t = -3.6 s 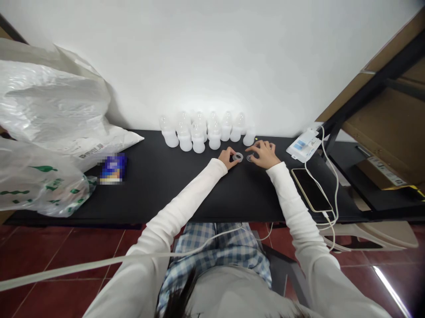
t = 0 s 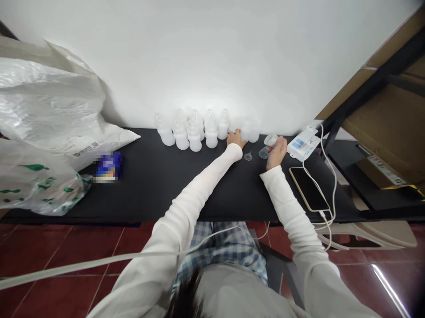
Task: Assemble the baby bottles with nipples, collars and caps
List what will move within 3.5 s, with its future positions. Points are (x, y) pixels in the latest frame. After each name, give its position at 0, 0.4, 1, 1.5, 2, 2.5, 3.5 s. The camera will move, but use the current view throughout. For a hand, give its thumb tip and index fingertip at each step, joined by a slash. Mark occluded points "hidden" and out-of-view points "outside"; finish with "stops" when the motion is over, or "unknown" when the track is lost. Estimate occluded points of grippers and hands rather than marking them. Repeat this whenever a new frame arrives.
clear dome bottle cap: (273, 141) (256, 146) (241, 155) (233, 156) (265, 142) (268, 149) (268, 151)
translucent screw collar: (270, 140) (253, 147) (236, 154) (228, 154) (221, 151) (225, 147) (227, 156)
clear silicone nipple: hidden hidden hidden hidden (227, 150) (232, 146) (235, 156)
left hand: (245, 142)/(240, 133) (251, 153)/(249, 149) (237, 151)/(229, 158) (230, 151)/(223, 153) (222, 143)/(218, 149) (225, 144)/(219, 149) (228, 144)/(225, 154)
right hand: (283, 135)/(275, 142) (259, 140)/(258, 149) (241, 148)/(244, 157) (228, 159)/(230, 155) (261, 143)/(263, 134) (263, 146)/(269, 141) (240, 155)/(234, 155)

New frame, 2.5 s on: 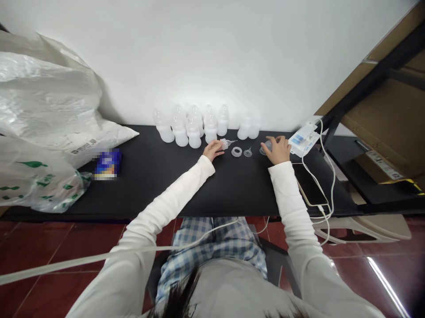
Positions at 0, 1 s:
translucent screw collar: (224, 144) (226, 152)
clear silicone nipple: (231, 142) (234, 152)
right hand: (263, 142)/(268, 137) (239, 151)/(233, 151)

